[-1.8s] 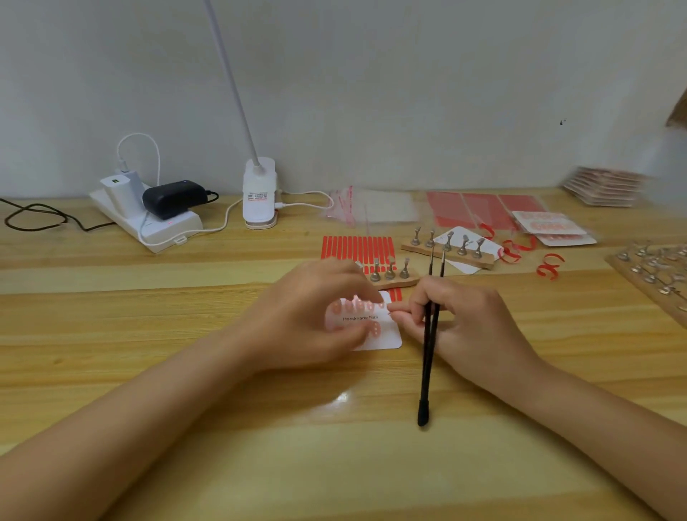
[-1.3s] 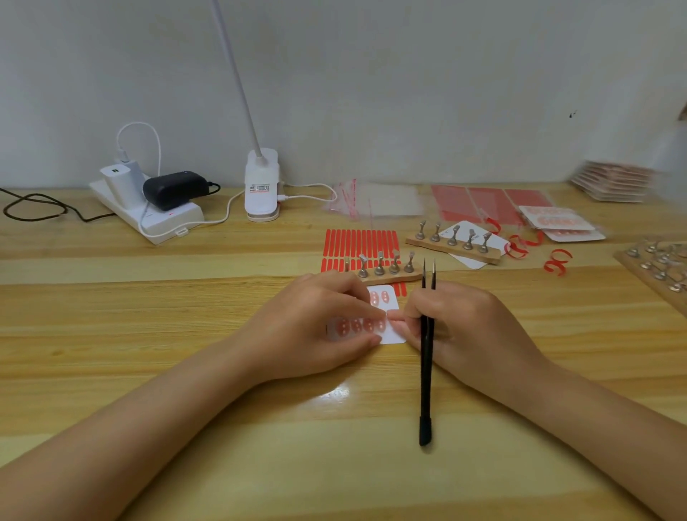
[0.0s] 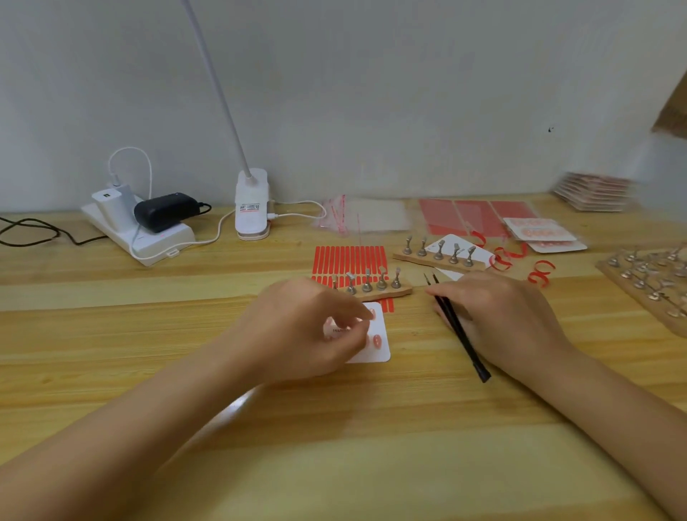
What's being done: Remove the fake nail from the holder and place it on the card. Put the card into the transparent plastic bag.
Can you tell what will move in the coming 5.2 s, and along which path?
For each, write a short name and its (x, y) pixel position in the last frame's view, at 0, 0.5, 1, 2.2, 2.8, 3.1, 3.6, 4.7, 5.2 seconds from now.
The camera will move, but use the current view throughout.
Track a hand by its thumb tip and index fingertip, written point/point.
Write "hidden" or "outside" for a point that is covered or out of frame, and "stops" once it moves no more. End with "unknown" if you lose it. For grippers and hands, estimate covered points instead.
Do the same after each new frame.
white card with pink fake nails: (365, 334) (365, 334) (365, 334) (365, 334) (342, 330) (337, 331) (346, 347) (390, 335) (343, 277)
black tweezers: (458, 330) (462, 305) (440, 338) stops
transparent plastic bag: hidden (373, 213) (390, 185) (269, 269) (263, 276) (265, 304) (319, 350) hidden hidden
wooden nail holder with metal pegs: (367, 292) (367, 292) (367, 292) (364, 271) (358, 274) stops
left hand: (368, 321)/(379, 317) (373, 221)/(347, 226) (372, 198)/(369, 196) (270, 245)/(268, 255) (270, 275)/(275, 274) (302, 295)/(310, 360) (307, 346)/(317, 321) (390, 347)/(386, 332) (340, 270)/(348, 287)
right hand: (447, 315)/(431, 300) (448, 290)/(418, 257) (453, 291)/(429, 274) (366, 272)/(354, 227) (331, 372)/(321, 299) (326, 356)/(326, 315) (357, 369)/(351, 349) (398, 363)/(394, 349) (377, 279)/(371, 272)

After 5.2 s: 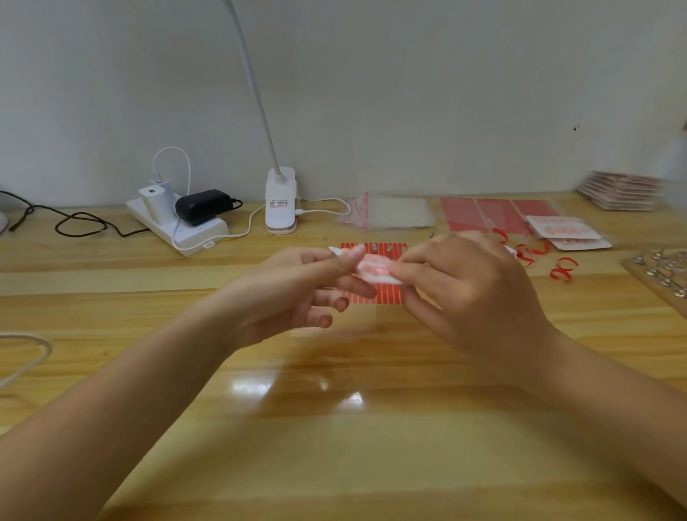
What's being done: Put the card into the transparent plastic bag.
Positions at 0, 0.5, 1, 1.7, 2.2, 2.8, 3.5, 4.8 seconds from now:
white card with pink fake nails: (372, 266) (397, 258) (398, 275) (446, 203) (436, 240) (401, 286) (391, 347) (374, 327)
transparent plastic bag: hidden (381, 338) (388, 327) (382, 317) (374, 299) (398, 308) (390, 342) (371, 323)
thin adhesive backing strip: hidden hidden hidden hidden hidden hidden (399, 261) (515, 207)
left hand: (372, 258)/(377, 276) (343, 335)/(349, 325) (365, 252)/(383, 272) (398, 295)/(387, 298) (390, 282)/(386, 286) (396, 275)/(411, 283) (392, 269)/(418, 285) (359, 263)/(382, 265)
right hand: (405, 268)/(398, 262) (421, 263)/(416, 270) (425, 281)/(399, 281) (473, 206)/(460, 200) (456, 231)/(443, 237) (412, 269)/(419, 255) (412, 265)/(401, 266) (550, 175)/(537, 180)

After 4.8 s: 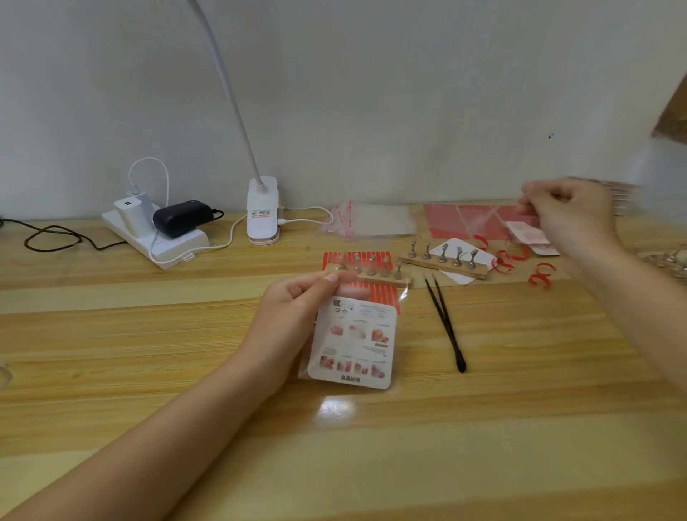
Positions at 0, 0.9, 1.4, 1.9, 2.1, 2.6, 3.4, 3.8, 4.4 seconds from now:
white card with pink fake nails: (353, 342) (357, 330) (373, 340) (374, 349) (374, 351) (375, 351) (375, 355) stops
transparent plastic bag: (353, 335) (355, 325) (372, 334) (373, 347) (374, 350) (375, 352) (375, 356) stops
left hand: (340, 274)/(362, 276) (334, 271)/(350, 267) (352, 303)/(352, 290) (338, 317)/(342, 311) (336, 319)/(343, 318) (330, 340)/(341, 339) (381, 330)/(349, 333) (342, 347)/(347, 343) (339, 345)/(350, 320)
right hand: (526, 183)/(514, 188) (446, 218)/(443, 213) (388, 294)/(389, 288) (395, 313)/(388, 311) (402, 320)/(395, 319) (412, 338)/(401, 339) (363, 329)/(391, 332) (383, 340)/(368, 311) (379, 314)/(380, 324)

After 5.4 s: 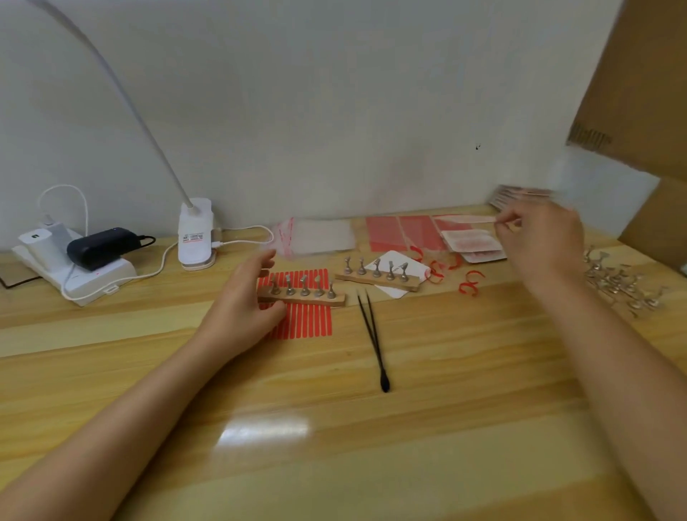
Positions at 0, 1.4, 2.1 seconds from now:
white card with pink fake nails: (467, 220) (458, 232) (458, 232)
transparent plastic bag: (467, 220) (458, 232) (458, 232)
wooden nail holder with metal pegs: (301, 295) (515, 332) (555, 330)
wooden nail holder with metal pegs: (378, 278) (539, 277) (573, 295)
left hand: (283, 298)/(277, 242) (479, 309)/(508, 278) (519, 311)/(518, 305)
right hand: (503, 218)/(496, 217) (560, 295)/(581, 297) (568, 261)/(581, 264)

